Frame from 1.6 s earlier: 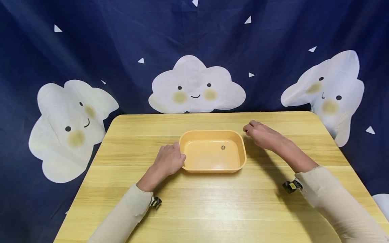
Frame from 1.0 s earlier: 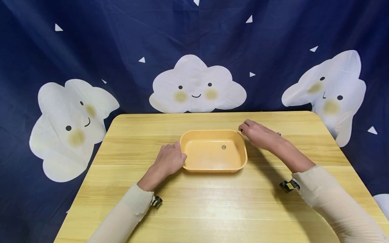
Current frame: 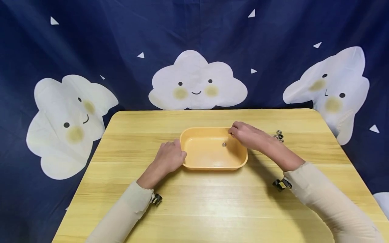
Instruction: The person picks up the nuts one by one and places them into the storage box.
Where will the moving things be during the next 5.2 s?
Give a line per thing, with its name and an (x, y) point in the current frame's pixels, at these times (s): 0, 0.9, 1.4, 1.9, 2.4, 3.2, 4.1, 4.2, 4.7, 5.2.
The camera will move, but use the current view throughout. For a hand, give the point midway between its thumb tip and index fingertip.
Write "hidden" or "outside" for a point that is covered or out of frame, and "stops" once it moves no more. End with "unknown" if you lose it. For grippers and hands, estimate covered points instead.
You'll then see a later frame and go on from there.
black hex nut: (232, 134) hidden hidden hidden hidden (228, 143) stops
right hand: (231, 134) (230, 142) (228, 143) (227, 142) (227, 141) (230, 135) (245, 129) (246, 128) (255, 129) (262, 130)

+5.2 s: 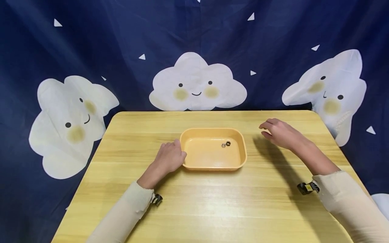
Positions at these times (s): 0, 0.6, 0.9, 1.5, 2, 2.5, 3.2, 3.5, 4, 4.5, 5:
large silver nut: (275, 138) (275, 138) (275, 138) (275, 138) (275, 138) (275, 138) (271, 137) (268, 136) (263, 134) (256, 133) (246, 133)
right hand: (262, 131) (268, 132) (272, 133) (274, 137) (274, 139) (274, 138) (270, 138) (267, 137) (262, 135) (255, 134) (245, 135)

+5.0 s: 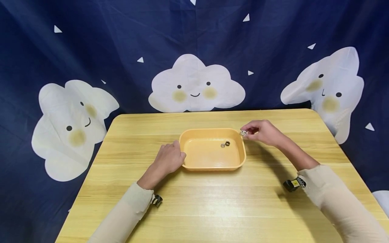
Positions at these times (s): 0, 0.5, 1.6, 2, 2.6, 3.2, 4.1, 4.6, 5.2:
large silver nut: (244, 133) (233, 133) (215, 140) (214, 144) (214, 146) stops
right hand: (243, 134) (232, 134) (214, 141) (214, 147) (213, 149) (213, 144) (225, 133) (237, 131) (254, 132)

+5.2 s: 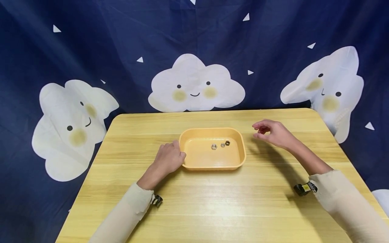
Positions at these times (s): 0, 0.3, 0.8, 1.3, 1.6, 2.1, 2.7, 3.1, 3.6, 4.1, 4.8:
small silver nut: (280, 140) (280, 140) (280, 140) (280, 140) (280, 140) (280, 140) (280, 139) (278, 136) (275, 131) (265, 129) (254, 126)
right hand: (254, 131) (262, 133) (274, 134) (280, 139) (281, 141) (279, 141) (280, 141) (277, 136) (275, 132) (265, 130) (253, 127)

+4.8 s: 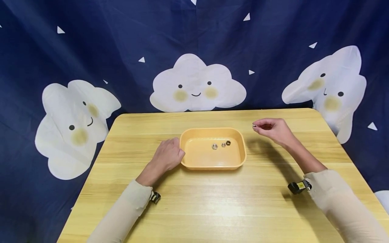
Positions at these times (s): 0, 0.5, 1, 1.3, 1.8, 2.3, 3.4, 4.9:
small silver nut: (255, 126) (245, 128) (234, 133) (228, 137) (223, 146) (222, 151) stops
right hand: (254, 127) (244, 129) (233, 135) (228, 140) (222, 147) (222, 154) (228, 142) (255, 130)

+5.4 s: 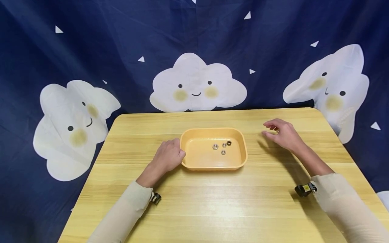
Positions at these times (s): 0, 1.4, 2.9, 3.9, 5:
black hex nut: hidden (282, 134) (281, 133) (270, 130) (254, 129)
right hand: (264, 129) (279, 132) (281, 135) (270, 131) (253, 129)

